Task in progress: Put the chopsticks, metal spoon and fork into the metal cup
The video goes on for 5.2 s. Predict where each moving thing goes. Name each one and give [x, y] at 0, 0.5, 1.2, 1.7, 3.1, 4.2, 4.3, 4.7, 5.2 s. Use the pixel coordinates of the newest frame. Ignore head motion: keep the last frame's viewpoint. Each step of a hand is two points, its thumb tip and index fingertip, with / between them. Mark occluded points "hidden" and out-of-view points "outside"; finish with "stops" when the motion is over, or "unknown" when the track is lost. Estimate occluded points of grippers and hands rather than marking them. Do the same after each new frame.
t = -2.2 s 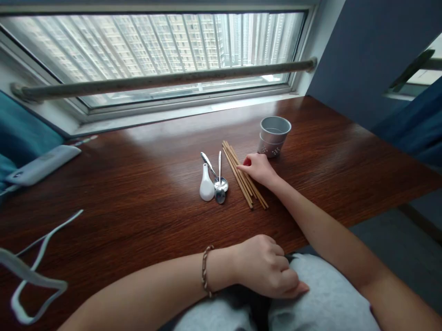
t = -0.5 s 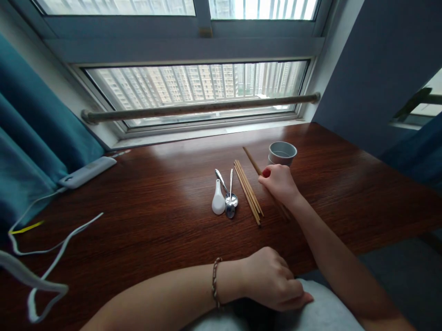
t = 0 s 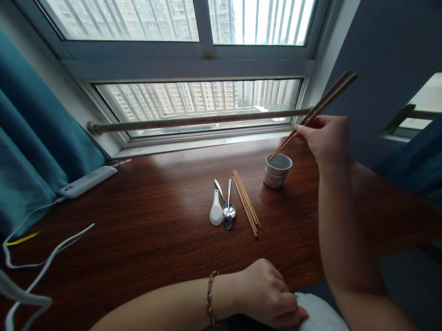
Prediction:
pair of wooden chopsticks: [311, 117] [284, 146] [287, 148] [288, 147] [288, 147] [288, 147] [288, 147] [288, 147] hidden
pair of wooden chopsticks: [244, 203] [244, 203] [244, 203] [244, 205] [242, 201] [269, 139] [276, 136] [290, 144] [291, 144]
pair of wooden chopsticks: [249, 200] [249, 200] [249, 200] [249, 200] [249, 200] [249, 200] [249, 200] [249, 200] [264, 200]
left hand: [305, 321]/[278, 308] [305, 314]/[277, 302] [237, 181]/[235, 185] [242, 185]/[232, 179] [244, 176]/[241, 178] [268, 130]/[265, 131] [277, 127]/[274, 129] [297, 140]/[294, 140] [223, 172]/[222, 174]
right hand: [296, 125]/[299, 124] [279, 154]/[280, 152] [286, 150]/[292, 149] [252, 182]/[251, 185] [247, 190]/[250, 192] [249, 193]/[249, 193] unknown

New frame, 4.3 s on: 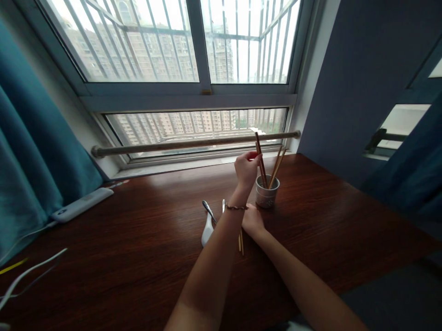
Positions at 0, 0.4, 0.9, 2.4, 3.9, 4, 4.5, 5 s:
pair of wooden chopsticks: [262, 163] [277, 168] [276, 168] hidden hidden hidden hidden hidden
pair of wooden chopsticks: [241, 235] [241, 235] [249, 222] [282, 166] hidden hidden hidden hidden
slim metal spork: [223, 207] [223, 207] [223, 207] [223, 207] [224, 229] [224, 229] [224, 223] [277, 159]
large metal spoon: [210, 213] [210, 213] [210, 213] [210, 213] [210, 213] [208, 226] [212, 226] [212, 226]
left hand: [262, 155]/[261, 156] [283, 164]/[280, 164] [216, 195]/[215, 197] [202, 215]/[202, 222] [211, 200]/[206, 210] [212, 201]/[207, 210] stops

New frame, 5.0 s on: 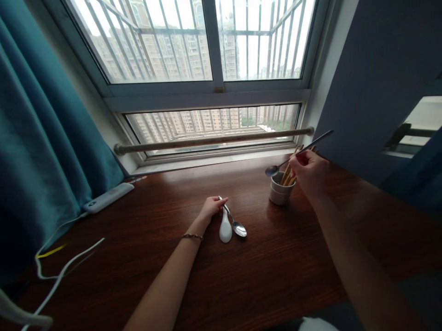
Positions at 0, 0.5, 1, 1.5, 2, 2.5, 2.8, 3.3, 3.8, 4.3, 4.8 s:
slim metal spork: [296, 154] [279, 167] [273, 169] hidden hidden hidden hidden hidden hidden hidden hidden
large metal spoon: [233, 219] [233, 220] [233, 220] [224, 189] [278, 165] [274, 169] stops
white ceramic soup spoon: [225, 228] [225, 228] [225, 228] [225, 228] [225, 228] [225, 228] [225, 228] [226, 228] [231, 229] [244, 212] [290, 174]
left hand: [229, 199]/[223, 206] [229, 199]/[222, 206] [229, 199]/[223, 205] [213, 178]/[209, 186] [276, 154]/[272, 158] [280, 162]/[275, 166] [258, 175]/[255, 175] [225, 209]/[221, 217] [235, 216]/[231, 224] [241, 221]/[240, 222] [244, 224]/[236, 235]
right hand: [290, 158]/[290, 162] [277, 172]/[280, 173] [273, 174]/[278, 179] [259, 195]/[259, 211] [256, 197]/[256, 210] [255, 197]/[254, 209] [254, 198]/[255, 210] [234, 217]/[232, 219] [235, 213]/[234, 217] [242, 213]/[238, 209] [292, 168]/[292, 169]

